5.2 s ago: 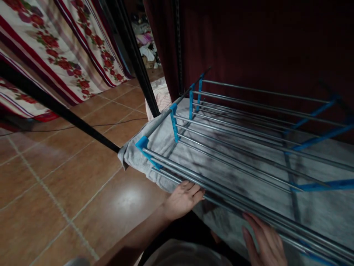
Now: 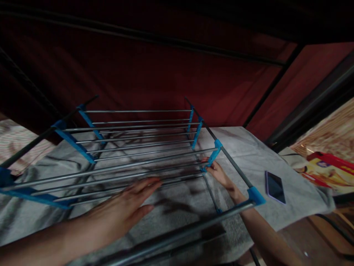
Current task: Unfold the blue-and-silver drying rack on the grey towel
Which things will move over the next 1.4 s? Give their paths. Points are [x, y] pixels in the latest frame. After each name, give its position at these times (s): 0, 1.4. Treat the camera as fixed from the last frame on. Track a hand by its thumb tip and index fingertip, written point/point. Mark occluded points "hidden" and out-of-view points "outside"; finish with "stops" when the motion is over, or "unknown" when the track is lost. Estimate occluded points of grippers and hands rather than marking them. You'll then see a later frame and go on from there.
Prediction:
left hand: [147, 206]/[159, 185] [190, 165]/[196, 161]

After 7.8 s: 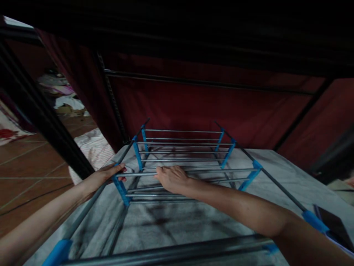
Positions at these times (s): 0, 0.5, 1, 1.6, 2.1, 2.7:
left hand: [129, 164]/[127, 169] [128, 165]/[127, 170] [112, 162]/[124, 169] [126, 180]/[135, 186] [125, 180]/[131, 191] [125, 181]/[130, 189]
right hand: [155, 178]/[160, 176] [155, 177]/[159, 177] [178, 208]/[166, 206] [163, 192]/[164, 193] stops

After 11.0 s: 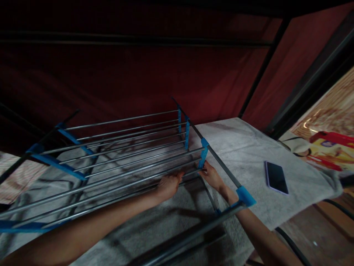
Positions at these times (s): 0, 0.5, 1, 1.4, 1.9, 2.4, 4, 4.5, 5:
blue-and-silver drying rack: [138, 176] [140, 176] [141, 176] [140, 176] [141, 177] [139, 176] [135, 178] stops
left hand: [180, 180]/[185, 174] [199, 171]/[199, 166] [199, 170]/[199, 165] [198, 169]/[199, 167] [198, 169]/[199, 165] [199, 170]/[199, 164] [200, 173]/[200, 165] [183, 173]/[188, 162] [189, 166]/[192, 160]

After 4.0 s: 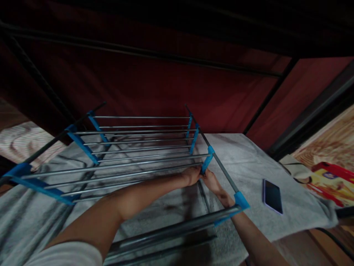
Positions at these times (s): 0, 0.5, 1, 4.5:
left hand: [202, 177]/[202, 170] [188, 172]/[193, 164] [194, 167]/[196, 163] [176, 192]/[178, 190]

